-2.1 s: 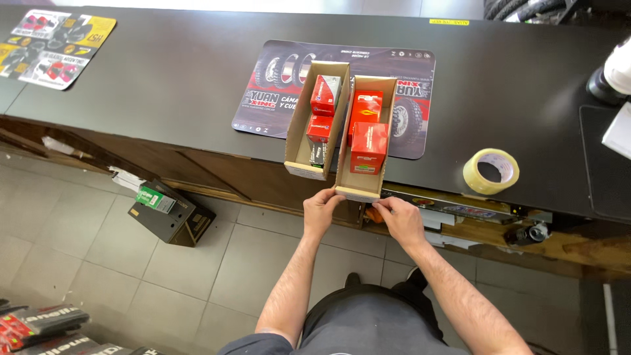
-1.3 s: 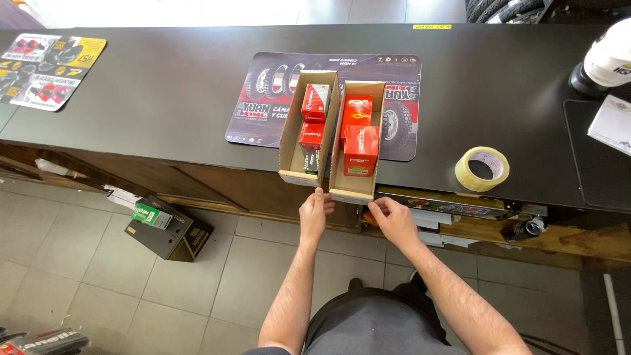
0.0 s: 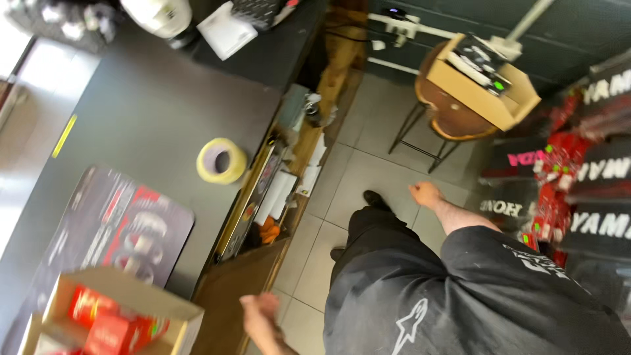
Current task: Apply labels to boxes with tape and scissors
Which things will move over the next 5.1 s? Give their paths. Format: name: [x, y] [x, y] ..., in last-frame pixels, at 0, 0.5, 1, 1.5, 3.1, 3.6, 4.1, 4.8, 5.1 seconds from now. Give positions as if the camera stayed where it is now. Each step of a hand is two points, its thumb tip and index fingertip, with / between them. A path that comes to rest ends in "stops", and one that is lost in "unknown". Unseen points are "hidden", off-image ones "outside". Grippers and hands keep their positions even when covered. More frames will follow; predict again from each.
cardboard bin with black boxes: [483, 81] [483, 81] [464, 89] [428, 95] [211, 106] stops
white printed paper label: hidden outside outside outside outside outside [312, 25] [285, 154] [276, 145]
left hand: [245, 298]/[262, 294] [337, 222]/[342, 229] [366, 196]/[368, 203] [356, 185]/[359, 190] [307, 162]/[302, 182] [345, 169]/[344, 175] [341, 170]/[347, 185] [307, 174]/[291, 176] [282, 187]/[261, 181]
right hand: [410, 187]/[414, 197] [476, 72]/[474, 74] [486, 73]/[487, 77] [455, 73]/[460, 82] outside outside [331, 24]/[328, 14] [284, 119]/[278, 118] [288, 123]/[287, 117]

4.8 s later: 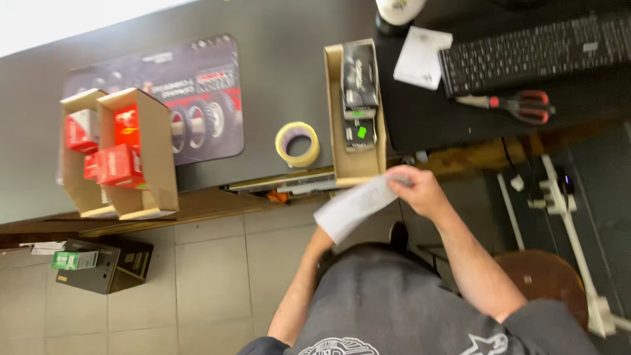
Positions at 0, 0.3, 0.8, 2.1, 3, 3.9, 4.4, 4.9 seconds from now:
white printed paper label: [357, 205] [361, 189] [364, 188] [365, 187] [366, 186] [375, 183] stops
left hand: [354, 220]/[344, 203] [327, 214]/[321, 188] [339, 187]/[332, 190] [339, 180]/[320, 176] [345, 185]/[340, 183] [351, 181]/[350, 182] [354, 185]/[352, 181] [352, 186]/[350, 182]
right hand: [389, 184]/[386, 177] [388, 189]/[393, 185] [393, 186]/[396, 182] [392, 177]/[405, 166] [388, 182]/[390, 181] [401, 173]/[399, 175] stops

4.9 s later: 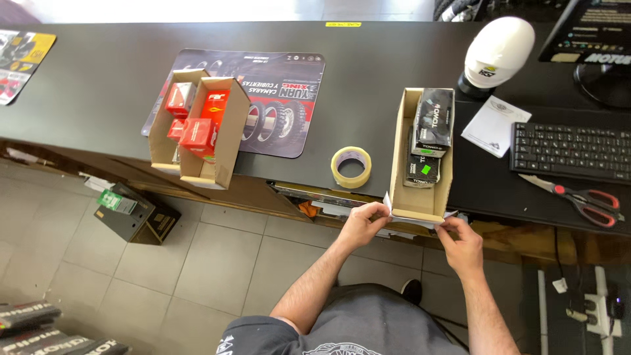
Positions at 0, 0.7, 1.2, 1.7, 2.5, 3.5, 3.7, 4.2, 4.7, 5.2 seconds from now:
white printed paper label: [416, 223] [418, 221] [394, 240] [390, 242] [414, 223] [362, 211] [349, 181] [342, 176] [343, 198] [357, 182]
left hand: [390, 219]/[389, 215] [390, 219]/[388, 217] [392, 253]/[396, 237] [378, 255]/[374, 252] [399, 272]/[375, 277] [374, 221]/[373, 211] [361, 190]/[356, 180] [358, 190]/[362, 191] [355, 211]/[353, 198] [368, 191]/[367, 176]
right hand: [437, 228]/[441, 223] [440, 227]/[443, 226] [424, 254]/[428, 244] [402, 261]/[407, 242] [431, 230]/[431, 227] [408, 238]/[408, 229] [471, 225]/[466, 222] [572, 214]/[583, 203] [595, 212]/[596, 195] [594, 222]/[600, 209]

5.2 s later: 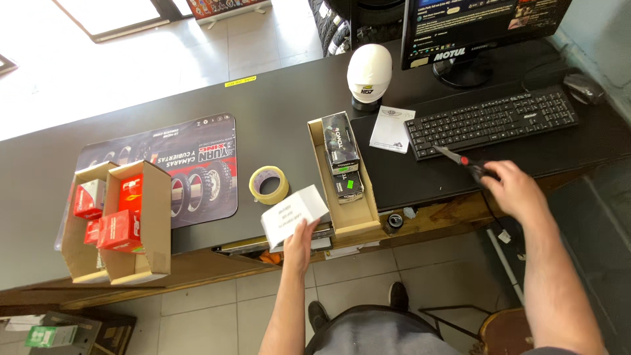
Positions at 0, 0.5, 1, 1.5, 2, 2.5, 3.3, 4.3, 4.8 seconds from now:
white printed paper label: [294, 216] [296, 210] [263, 215] [255, 219] [262, 223] [270, 221] [276, 221] [280, 223] [282, 224]
red and black scissors: [469, 164] [401, 249] [338, 275] [327, 268] [321, 259] [323, 256] [325, 251] stops
left hand: [305, 221]/[302, 207] [312, 214]/[308, 207] [282, 216]/[276, 209] [273, 221]/[280, 224] [285, 223]/[290, 224] [293, 222]/[296, 224] [299, 222]/[301, 223] [302, 226]/[305, 230] [305, 226]/[308, 230]
right hand: [484, 179]/[485, 168] [396, 271]/[391, 249] [344, 294]/[337, 283] [326, 293]/[326, 282] [317, 283]/[319, 276] [320, 279]/[322, 274] [321, 275]/[325, 271] stops

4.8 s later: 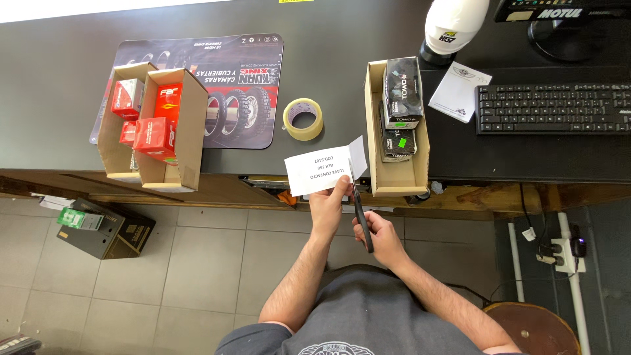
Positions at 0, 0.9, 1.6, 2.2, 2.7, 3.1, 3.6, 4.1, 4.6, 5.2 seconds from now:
white printed paper label: [324, 168] [323, 169] [323, 169] [295, 174] [312, 215] [336, 228] [342, 208] [351, 191] [323, 184] [302, 164]
red and black scissors: [359, 205] [353, 198] [347, 189] [342, 197] [355, 194] [360, 192] [400, 183] [411, 176] [388, 187] [348, 218]
left hand: [348, 175]/[350, 180] [345, 174]/[345, 180] [338, 174]/[340, 181] [316, 179]/[319, 179] [328, 244]/[333, 229] [337, 258]/[338, 252] [317, 206]/[318, 206] [371, 226]/[359, 205] [342, 196]/[343, 194] [323, 171]/[323, 172]
right hand: [351, 225]/[354, 224] [347, 213]/[349, 220] [342, 201]/[344, 212] [338, 212]/[341, 215] [341, 222]/[343, 212] [349, 219]/[354, 211] [368, 207]/[377, 204] [372, 184]/[383, 188] [359, 207]/[364, 204] [341, 242]/[343, 236]

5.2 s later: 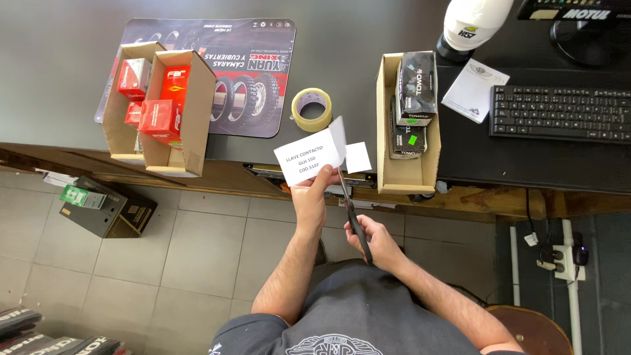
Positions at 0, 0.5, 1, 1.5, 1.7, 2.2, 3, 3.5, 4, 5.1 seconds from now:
white printed paper label: [310, 156] [319, 159] [320, 160] [321, 158] [321, 158] [320, 159] [327, 163] stops
red and black scissors: [352, 213] [353, 208] [352, 204] [352, 204] [353, 203] [352, 202] [356, 200] [357, 197] [355, 192] [352, 184]
left hand: [330, 164]/[330, 165] [337, 168]/[336, 170] [339, 168]/[335, 166] [340, 168]/[334, 164] [339, 168]/[334, 164] [340, 168]/[336, 163] [345, 174]/[341, 171] [347, 176]/[343, 173] [347, 174]/[343, 173] [344, 171]/[342, 173]
right hand: [344, 237]/[346, 231] [344, 229]/[347, 226] [345, 226]/[347, 224] [344, 226]/[348, 224] [344, 225]/[348, 224] [345, 225]/[348, 224] [348, 221]/[350, 221] [349, 217]/[352, 218] [347, 208]/[351, 217] [346, 197]/[350, 208]

